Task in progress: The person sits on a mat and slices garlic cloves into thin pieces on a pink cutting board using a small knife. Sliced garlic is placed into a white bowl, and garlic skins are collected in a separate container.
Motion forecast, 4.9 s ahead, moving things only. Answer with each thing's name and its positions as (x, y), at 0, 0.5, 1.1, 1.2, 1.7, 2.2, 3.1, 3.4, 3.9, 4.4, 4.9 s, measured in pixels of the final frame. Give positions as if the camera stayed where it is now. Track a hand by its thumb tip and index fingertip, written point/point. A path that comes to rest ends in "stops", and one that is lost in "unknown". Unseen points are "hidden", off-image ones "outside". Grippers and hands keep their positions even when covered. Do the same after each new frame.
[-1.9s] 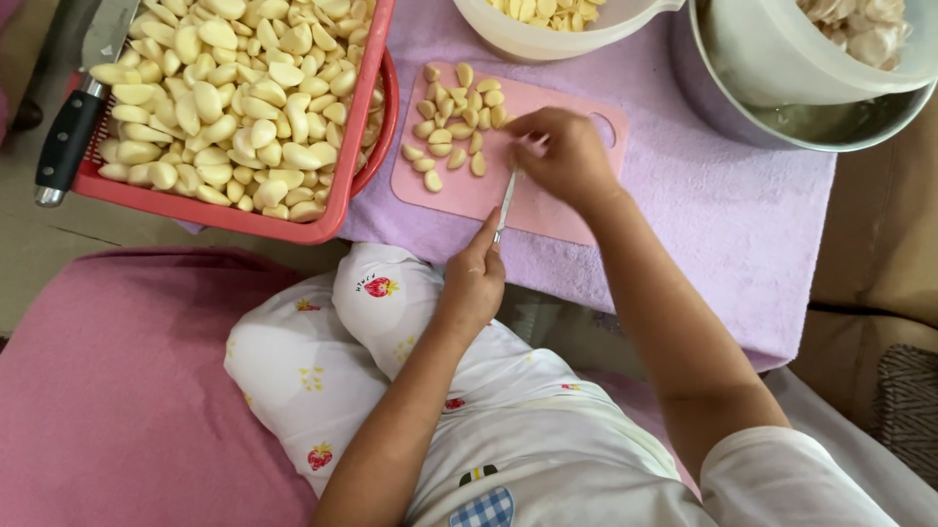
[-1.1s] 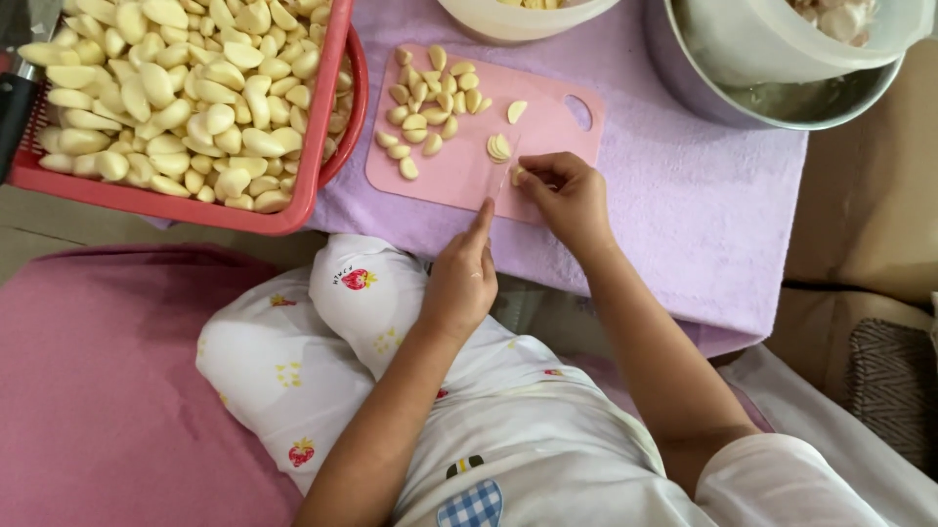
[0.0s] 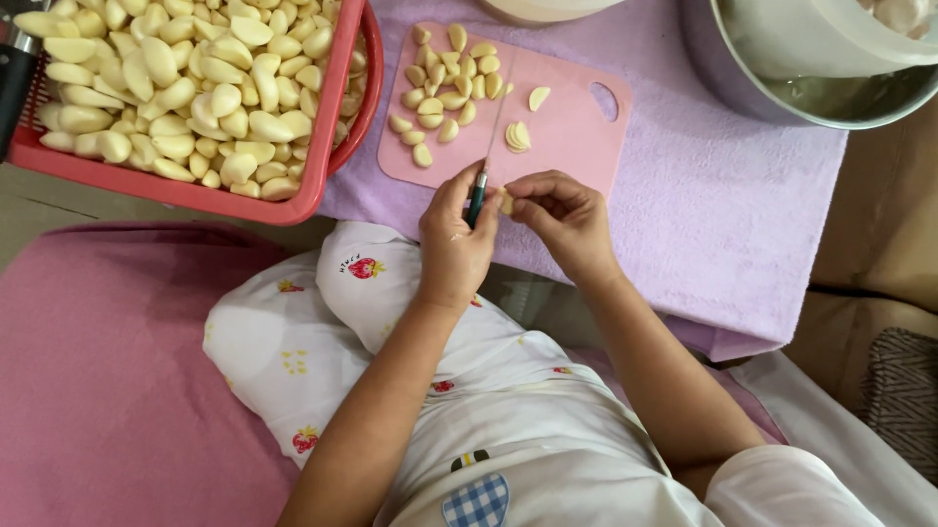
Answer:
small knife with dark green handle: (488, 154) (465, 130) (494, 186) (513, 184) (516, 192) stops
peeled garlic clove: (506, 202) (513, 193) (531, 178) stops
left hand: (500, 194)/(484, 161) (474, 189)/(452, 142) (476, 235)/(482, 188) (488, 244)/(501, 197) (485, 257)/(502, 209) (488, 258)/(504, 210) (483, 260)/(501, 210) (482, 262)/(501, 216) (493, 246)/(507, 202) (487, 255)/(507, 207) (485, 257)/(503, 211)
right hand: (510, 204)/(512, 189) (512, 201)/(521, 178) (537, 181)/(543, 163) stops

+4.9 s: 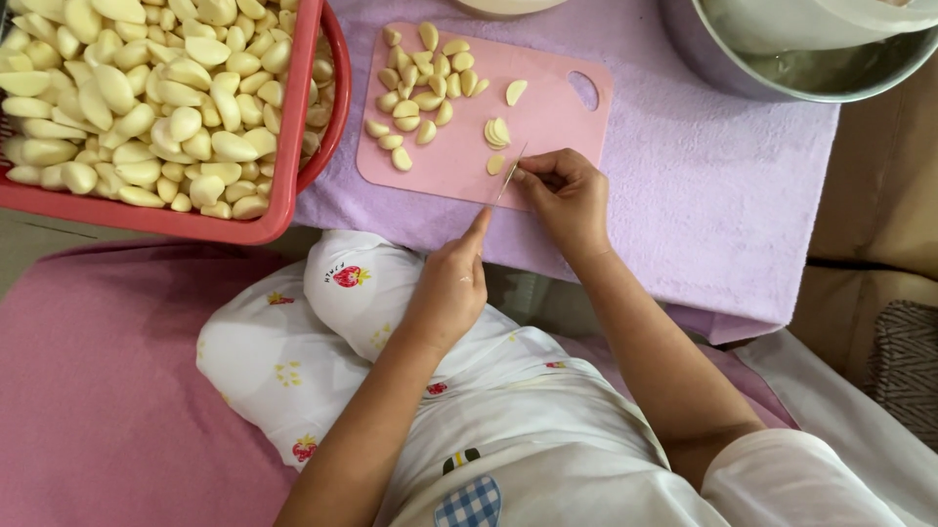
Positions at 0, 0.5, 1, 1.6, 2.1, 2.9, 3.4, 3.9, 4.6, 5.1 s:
left hand: (475, 255)/(490, 208) (481, 239)/(494, 194) (476, 252)/(493, 206) (478, 254)/(491, 207) (477, 233)/(488, 194) (477, 253)/(493, 208) (482, 242)/(494, 196) (479, 259)/(487, 199) (471, 251)/(489, 208) (481, 244)/(493, 198)

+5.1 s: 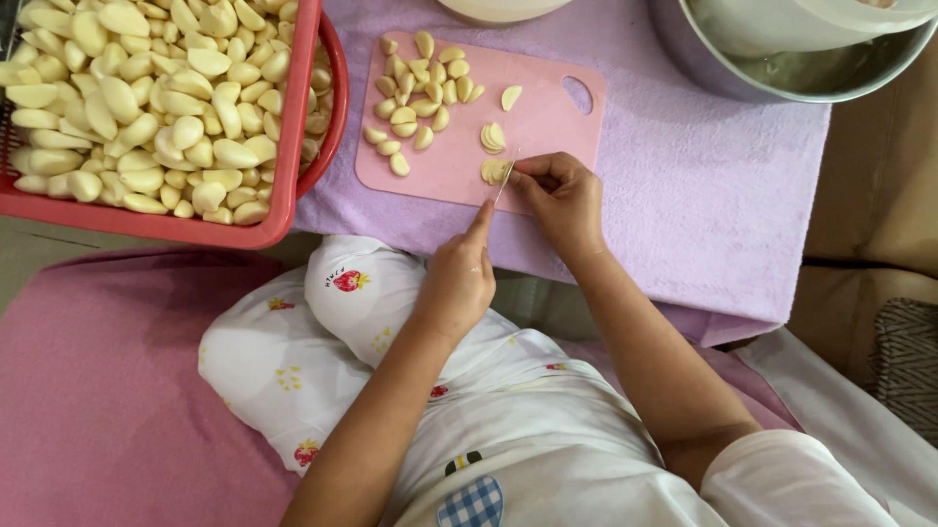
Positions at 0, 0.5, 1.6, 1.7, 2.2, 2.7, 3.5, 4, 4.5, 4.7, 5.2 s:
peeled garlic clove: (511, 173) (513, 174) hidden hidden (527, 91) stops
peeled garlic clove: (465, 88) (465, 88) (465, 88) (458, 82) (529, 152) (523, 165) stops
right hand: (513, 175)/(522, 167) (514, 173)/(524, 165) (471, 87)/(473, 63) (470, 88)/(467, 68) (532, 158)/(538, 128) (529, 169)/(534, 152) (537, 173)/(544, 155) (528, 170)/(536, 156) stops

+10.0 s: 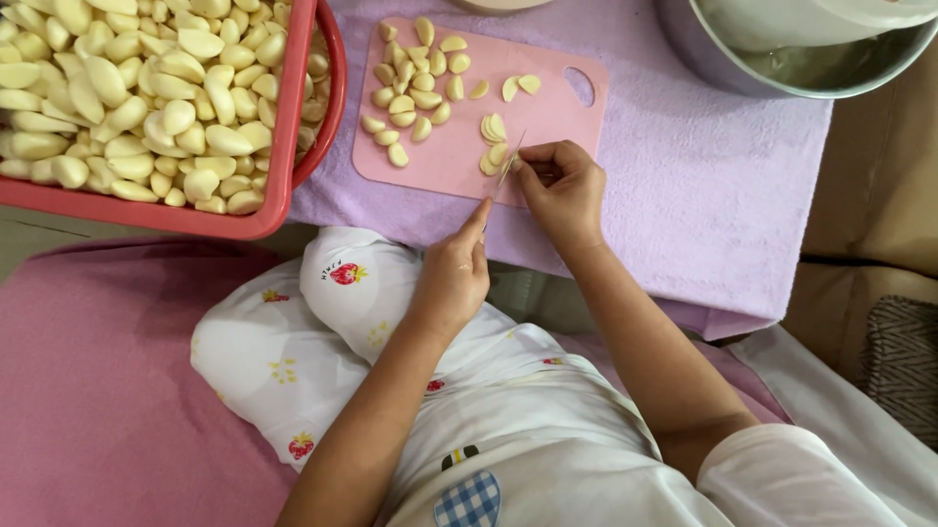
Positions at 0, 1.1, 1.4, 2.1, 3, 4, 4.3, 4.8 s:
small knife with dark green handle: (503, 179) (488, 195) (496, 189) (498, 184) (495, 184) (500, 181) (504, 172) (505, 174)

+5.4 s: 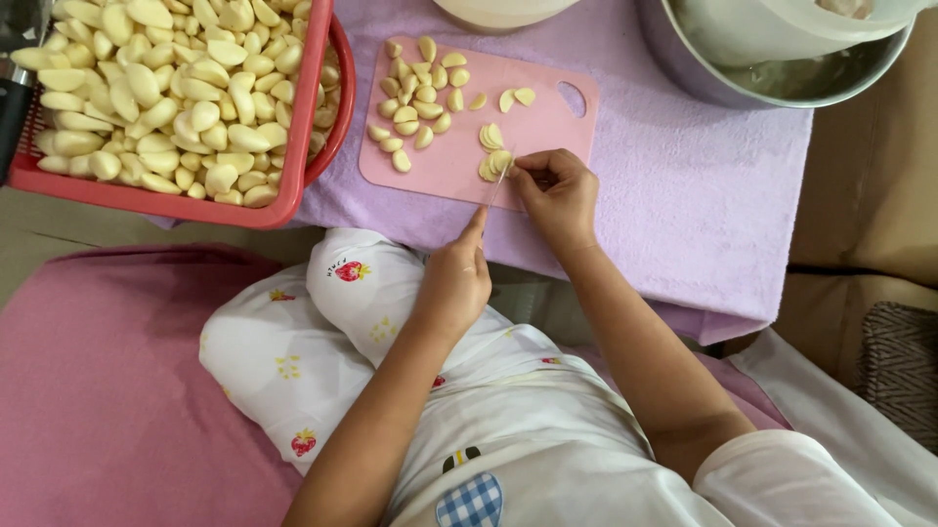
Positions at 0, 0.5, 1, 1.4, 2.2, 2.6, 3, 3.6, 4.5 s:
small knife with dark green handle: (495, 189) (501, 188) (506, 173) (499, 188) (499, 192) (505, 176) (502, 186) (496, 198) (512, 165)
left hand: (476, 249)/(486, 206) (479, 249)/(492, 208) (487, 231)/(499, 191) (478, 248)/(489, 208) (479, 249)/(492, 208) (487, 233)/(496, 195) (483, 251)/(491, 207) (472, 259)/(484, 219) (490, 225)/(502, 184)

